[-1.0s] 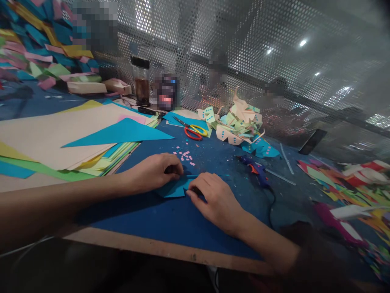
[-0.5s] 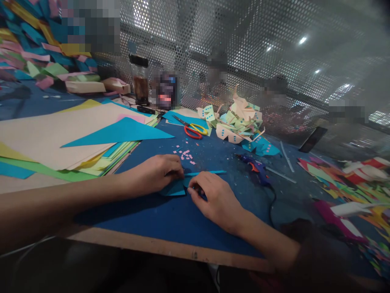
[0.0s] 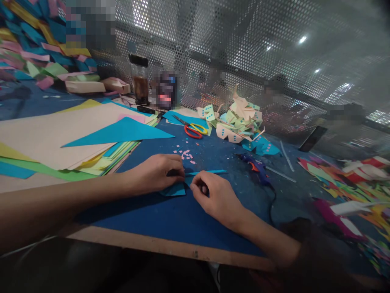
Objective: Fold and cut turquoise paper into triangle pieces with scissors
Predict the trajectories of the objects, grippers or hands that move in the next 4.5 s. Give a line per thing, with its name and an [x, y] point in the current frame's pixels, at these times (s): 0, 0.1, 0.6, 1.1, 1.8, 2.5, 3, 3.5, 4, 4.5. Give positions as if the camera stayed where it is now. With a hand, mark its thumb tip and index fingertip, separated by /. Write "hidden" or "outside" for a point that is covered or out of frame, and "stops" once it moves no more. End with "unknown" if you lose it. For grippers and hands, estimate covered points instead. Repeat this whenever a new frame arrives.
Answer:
right hand: [194, 186]/[195, 190] [194, 187]/[195, 190] [195, 185]/[195, 189] [194, 184]/[196, 189] [195, 187]/[197, 192] [196, 188]/[198, 192] [195, 188]/[197, 191] [195, 188]/[195, 187] [193, 187]/[185, 185] [197, 192]/[190, 194]

